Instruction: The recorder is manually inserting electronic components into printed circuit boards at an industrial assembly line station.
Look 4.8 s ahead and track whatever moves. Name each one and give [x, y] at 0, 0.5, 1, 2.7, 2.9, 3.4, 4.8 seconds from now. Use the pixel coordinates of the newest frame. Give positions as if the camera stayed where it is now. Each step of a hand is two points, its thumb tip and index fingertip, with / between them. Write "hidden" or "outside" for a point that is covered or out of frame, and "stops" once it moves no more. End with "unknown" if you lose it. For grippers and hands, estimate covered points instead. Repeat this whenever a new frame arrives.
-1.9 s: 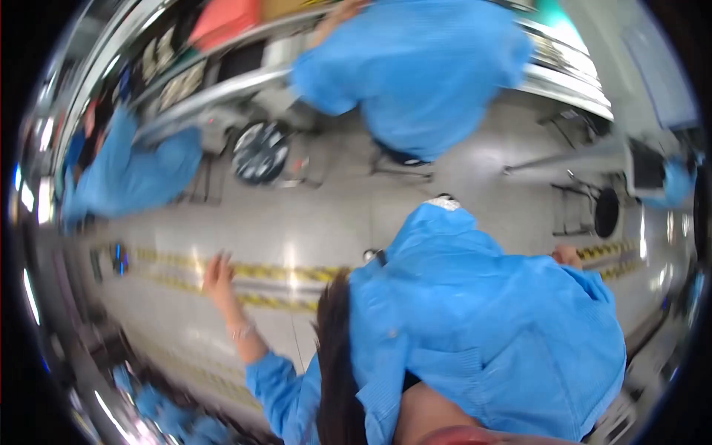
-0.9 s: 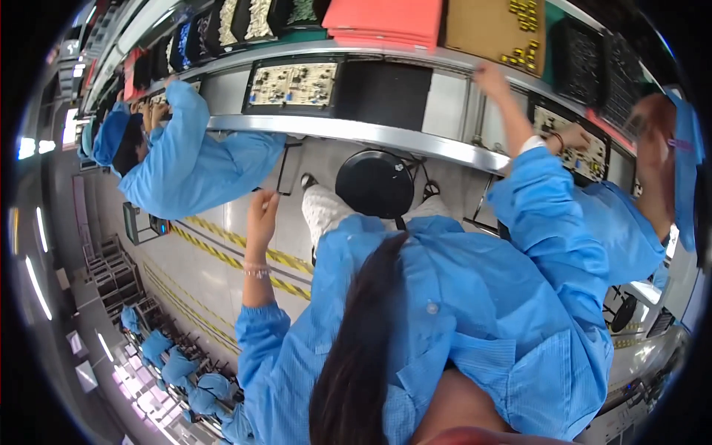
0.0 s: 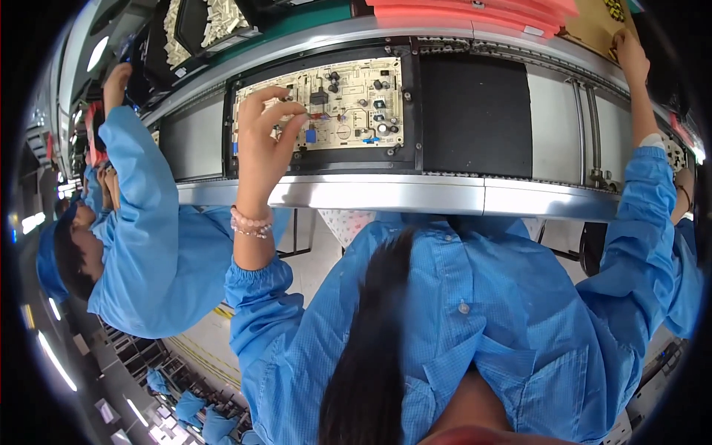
yellow and black transformer: hidden hidden hidden [338, 62] [335, 72] [345, 94] [364, 118]
left hand: [299, 118]/[300, 110] [309, 118]/[310, 113] [313, 111]/[313, 106] [193, 17]/[194, 10] [194, 23]/[192, 15] [212, 38]/[212, 33] [204, 47]/[205, 40]
right hand: [616, 35]/[618, 33] [601, 25]/[607, 23] [589, 18]/[597, 18] [350, 60]/[336, 46] [348, 69]/[335, 52] [364, 107]/[340, 78] [384, 123]/[366, 112]

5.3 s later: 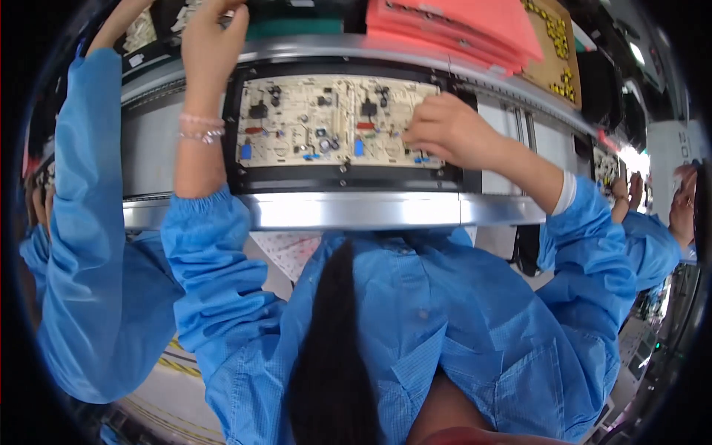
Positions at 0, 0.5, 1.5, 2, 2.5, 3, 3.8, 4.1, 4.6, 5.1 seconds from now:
gray box-shaped component: hidden hidden hidden hidden hidden hidden hidden [493, 2] [461, 123] [447, 138]
left hand: [239, 3]/outside outside outside [279, 11]/[279, 3] [198, 149]/[200, 133] [185, 203]/[182, 204] [231, 129]/[225, 124] [233, 96]/[232, 89] [222, 88]/[219, 82] [220, 98]/[223, 92]
right hand: [419, 148]/[411, 139] [409, 123]/[415, 114] [483, 84]/[469, 72] [550, 36]/[548, 28] outside outside outside outside [466, 137]/[452, 117] [457, 149]/[444, 132]

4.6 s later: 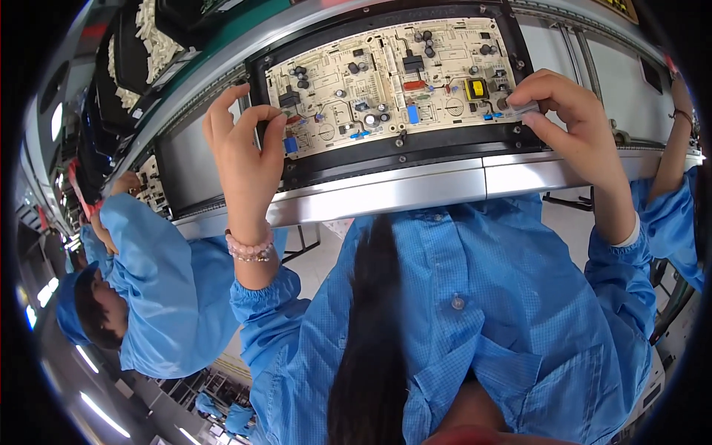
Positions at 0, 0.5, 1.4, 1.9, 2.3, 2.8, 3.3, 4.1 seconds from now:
gray box-shaped component: [525, 108] [510, 131] [489, 122] [452, 77] [459, 61] [483, 83] [486, 92] [469, 112]
left hand: [278, 119]/[273, 115] [281, 127]/[281, 121] [297, 130]/[304, 123] [278, 97]/[268, 88] [225, 63]/[226, 63] [227, 78]/[226, 82] [237, 91]/[235, 94] [256, 104]/[253, 102]
right hand: [532, 122]/[515, 102] [524, 139]/[508, 123] [496, 136]/[476, 119] [437, 100]/[416, 77] [422, 82]/[404, 68] [409, 94]/[390, 85] [407, 94]/[395, 90] [418, 124]/[400, 114]

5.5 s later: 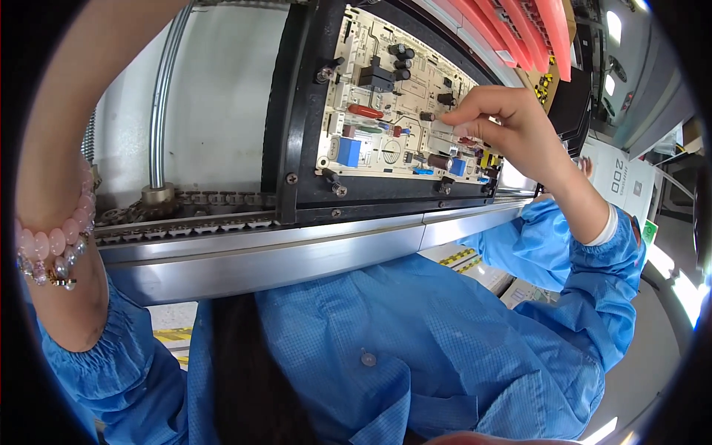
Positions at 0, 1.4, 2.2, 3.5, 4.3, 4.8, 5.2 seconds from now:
gray box-shaped component: [443, 125] [356, 95] hidden hidden hidden hidden hidden
yellow and black transformer: hidden hidden [442, 127] [408, 122] [408, 120] [407, 132] [407, 132]
right hand: [462, 131]/[449, 121] [520, 64]/[522, 68] [509, 159]/[479, 100] [430, 140]/[429, 113] [434, 128]/[428, 104] [475, 118]/[474, 94] [460, 128]/[457, 110]

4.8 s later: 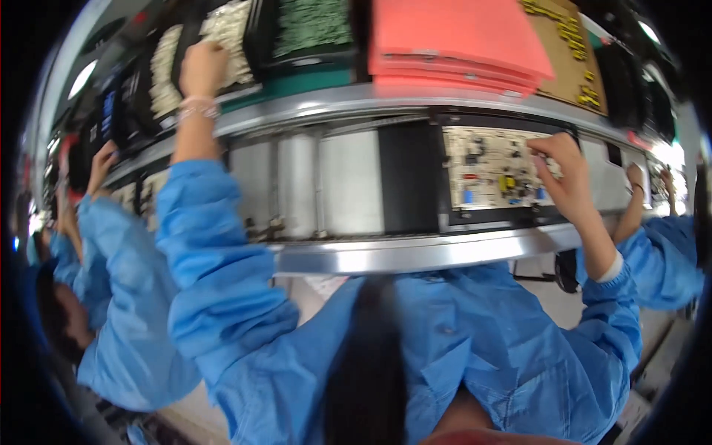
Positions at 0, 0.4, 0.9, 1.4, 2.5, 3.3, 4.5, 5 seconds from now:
gray box-shaped component: hidden hidden hidden hidden hidden outside [203, 163] hidden
left hand: [228, 48]/[226, 46] [225, 50]/[219, 51] [217, 59]/[214, 51] [254, 38]/[259, 28] [266, 64]/[275, 54] [295, 18]/[287, 16] [248, 218]/[245, 213] [240, 225]/[235, 219]
right hand: [542, 161]/[535, 145] [537, 170]/[531, 157] [536, 173]/[531, 160] [524, 141]/[519, 128] outside outside [200, 162]/[199, 159] [209, 172]/[210, 168]

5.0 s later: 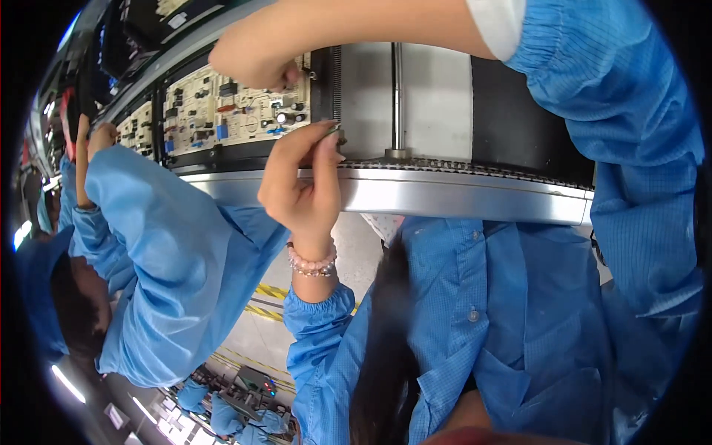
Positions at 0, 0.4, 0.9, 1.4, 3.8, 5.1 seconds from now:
small green component: [334, 128] [321, 129] [322, 132] [319, 132] [238, 115] hidden
left hand: [325, 136]/[321, 127] [314, 137]/[309, 125] [317, 139]/[306, 125] [315, 141]/[303, 128] [238, 107]/[226, 104] outside
right hand: [273, 62]/[273, 60] [314, 67]/[310, 62] [320, 74]/[312, 65] [321, 85]/[311, 73] unknown

